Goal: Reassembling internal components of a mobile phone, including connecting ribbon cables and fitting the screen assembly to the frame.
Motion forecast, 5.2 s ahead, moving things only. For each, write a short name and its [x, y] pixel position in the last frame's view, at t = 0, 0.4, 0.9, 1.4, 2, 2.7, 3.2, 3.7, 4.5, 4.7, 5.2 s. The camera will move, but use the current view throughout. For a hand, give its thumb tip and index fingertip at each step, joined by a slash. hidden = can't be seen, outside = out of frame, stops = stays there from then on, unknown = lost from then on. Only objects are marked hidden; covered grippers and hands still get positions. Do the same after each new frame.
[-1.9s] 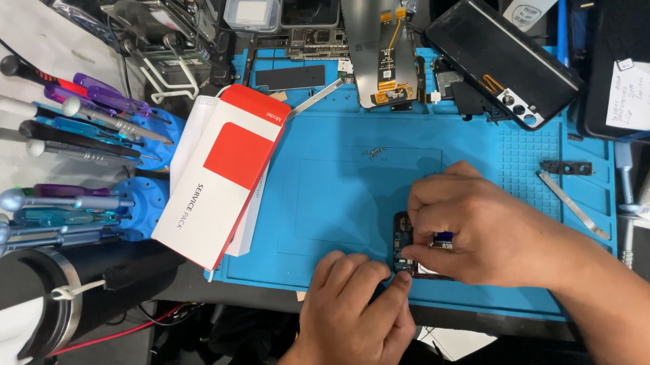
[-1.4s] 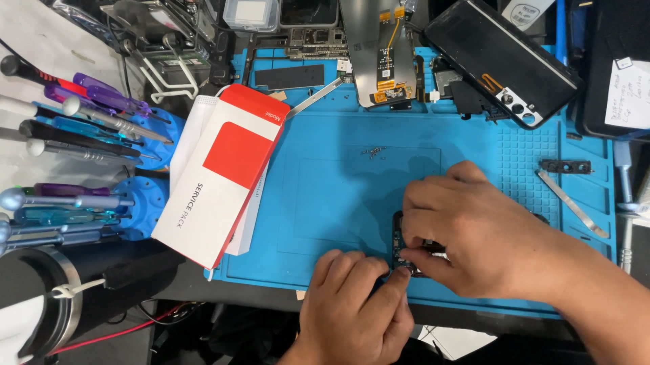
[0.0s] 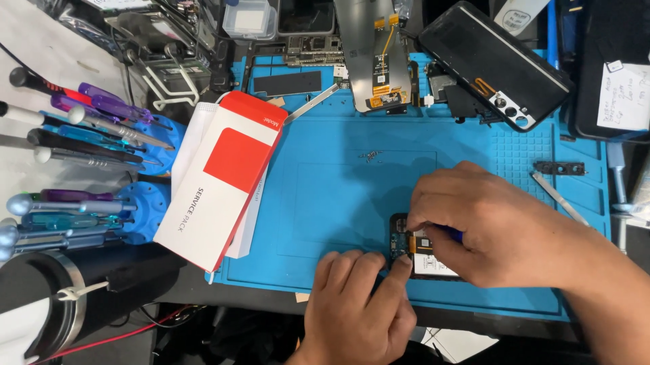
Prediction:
opened smartphone with exposed battery and ribbon cable: [437, 250] [438, 251] [440, 252] [484, 248] [484, 247] [493, 263] [536, 124] [513, 133] [464, 105] [459, 102] [487, 88]
left hand: [399, 287]/[407, 262] [401, 293]/[408, 261] [400, 291]/[408, 268] [418, 290]/[422, 252] [428, 282]/[458, 190] [467, 264]/[463, 256] [526, 166]/[539, 116] [522, 141]/[527, 109] [474, 100]/[471, 74] [460, 91]/[465, 78] [533, 195]/[522, 78]
right hand: [427, 229]/[416, 239] [430, 229]/[416, 237] [433, 224]/[418, 234] [630, 226]/[587, 214] [562, 302]/[584, 242] [551, 271]/[571, 180] [603, 101]/[584, 101] [540, 154]/[544, 156] [511, 179]/[496, 169] [506, 184]/[490, 168] [524, 177]/[512, 165]

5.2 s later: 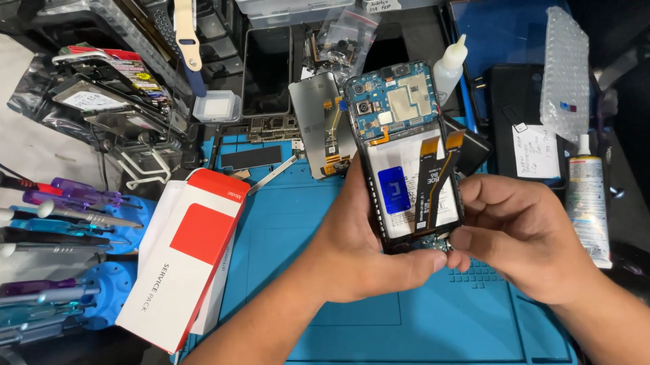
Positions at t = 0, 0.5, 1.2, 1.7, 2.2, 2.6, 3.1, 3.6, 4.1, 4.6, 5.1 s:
opened smartphone with exposed battery and ribbon cable: [404, 164] [414, 150] [418, 152] [419, 153] [420, 153] [420, 153] [420, 154] [426, 161] [414, 157] stops
left hand: [444, 258]/[424, 159] [446, 247]/[445, 190] [452, 259]/[448, 199] [449, 256]/[435, 190] [460, 255]/[460, 207] [455, 256]/[448, 194] [448, 265]/[442, 192] [449, 260]/[438, 182] [449, 241]/[441, 199] [442, 235]/[428, 194] [447, 237]/[440, 190]
right hand: [453, 235]/[443, 224] [455, 241]/[443, 219] [470, 242]/[453, 220] [469, 245]/[455, 214] [486, 240]/[454, 218] [471, 251]/[454, 219] [470, 250]/[456, 218] [459, 233]/[470, 230] [457, 238]/[449, 219] [472, 233]/[444, 217] [472, 222]/[452, 232]

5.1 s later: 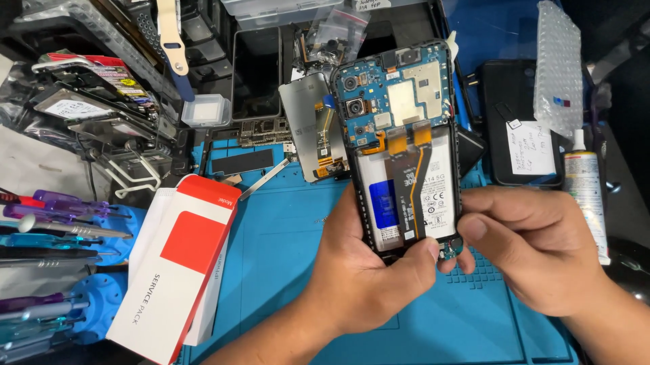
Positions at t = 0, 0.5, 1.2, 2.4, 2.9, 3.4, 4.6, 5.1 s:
opened smartphone with exposed battery and ribbon cable: [400, 159] [398, 159] [398, 157] [389, 161] [397, 171] [406, 175] [395, 167] [420, 179]
left hand: [438, 241]/[429, 192] [431, 240]/[418, 189] [431, 237]/[421, 185] [433, 246]/[412, 193] [441, 255]/[430, 205] [441, 256]/[434, 204] [442, 257]/[422, 197] [448, 264]/[445, 224]
right hand: [464, 223]/[444, 233] [457, 227]/[434, 229] [463, 232]/[436, 223] [465, 244]/[444, 215] [464, 252]/[457, 222] [459, 249]/[448, 232] [465, 232]/[453, 245] [475, 218]/[513, 263]

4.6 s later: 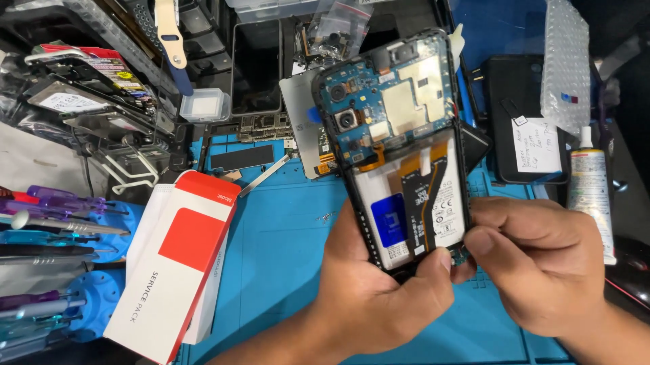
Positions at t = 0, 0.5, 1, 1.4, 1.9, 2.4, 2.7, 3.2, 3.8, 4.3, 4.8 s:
opened smartphone with exposed battery and ribbon cable: [400, 164] [427, 177] [408, 165] [407, 159] [410, 164] [410, 159] [416, 157] [422, 158] stops
left hand: [450, 258]/[429, 196] [456, 265]/[453, 224] [454, 252]/[455, 202] [441, 250]/[434, 203] [446, 253]/[432, 204] [440, 252]/[427, 200] [436, 259]/[432, 201] [428, 260]/[427, 199] [436, 264]/[429, 198] [436, 263]/[433, 201] [426, 257]/[442, 199]
right hand: [472, 231]/[459, 244] [483, 217]/[522, 264] [474, 214]/[475, 264] [477, 238]/[466, 251] [470, 239]/[470, 255] [463, 252]/[468, 262] [458, 241]/[471, 268] [458, 242]/[483, 267] [460, 247]/[491, 267] [460, 250]/[496, 266] [452, 253]/[478, 263]

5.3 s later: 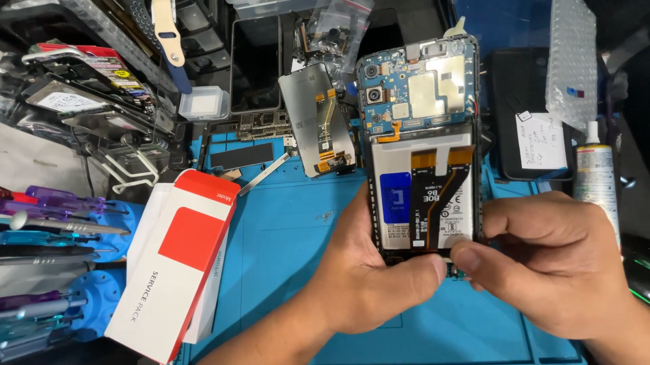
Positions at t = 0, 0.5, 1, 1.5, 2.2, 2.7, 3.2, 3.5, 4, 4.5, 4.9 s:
opened smartphone with exposed battery and ribbon cable: [422, 158] [423, 160] [424, 155] [452, 118] [433, 135] [431, 136] [424, 142] [420, 143] [415, 149] [431, 154] [410, 170]
left hand: [439, 260]/[436, 198] [456, 265]/[450, 217] [401, 274]/[437, 201] [427, 236]/[447, 203] [409, 216]/[428, 179] [405, 248]/[433, 152] [422, 228]/[419, 172] [428, 235]/[416, 169] [422, 236]/[412, 167] [444, 237]/[425, 162] [419, 208]/[417, 172]
right hand: [457, 251]/[489, 266] [459, 242]/[476, 264] [465, 239]/[483, 266] [483, 213]/[476, 224] [461, 219]/[446, 213] [465, 223]/[455, 221] [455, 231]/[442, 212] [452, 230]/[449, 228] [453, 236]/[430, 222] [436, 241]/[437, 215] [448, 247]/[449, 235]

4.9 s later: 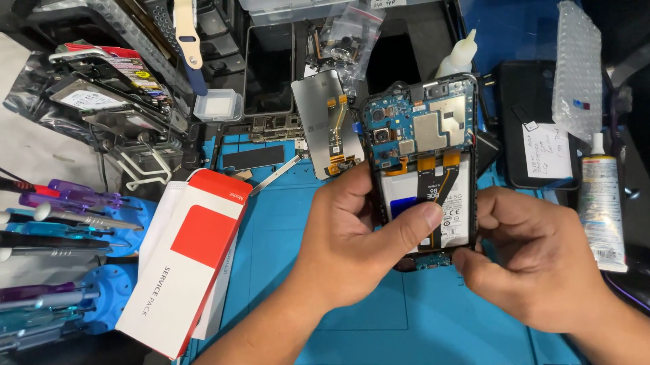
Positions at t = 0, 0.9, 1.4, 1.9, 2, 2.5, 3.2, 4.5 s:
opened smartphone with exposed battery and ribbon cable: [422, 174] [416, 183] [421, 187] [424, 185] [423, 185] [421, 188] [494, 272] [461, 250]
left hand: [434, 210]/[430, 176] [414, 193]/[419, 189] [419, 205]/[418, 207] [421, 207]/[425, 194] [420, 207]/[423, 194] [415, 207]/[405, 221] [446, 269]/[459, 239] [433, 258]/[443, 226]
right hand: [457, 250]/[458, 238] [453, 250]/[456, 235] [454, 249]/[469, 237] [455, 250]/[469, 239] [455, 249]/[469, 240] [454, 252]/[473, 243] [456, 243]/[445, 224] [443, 258]/[448, 232]

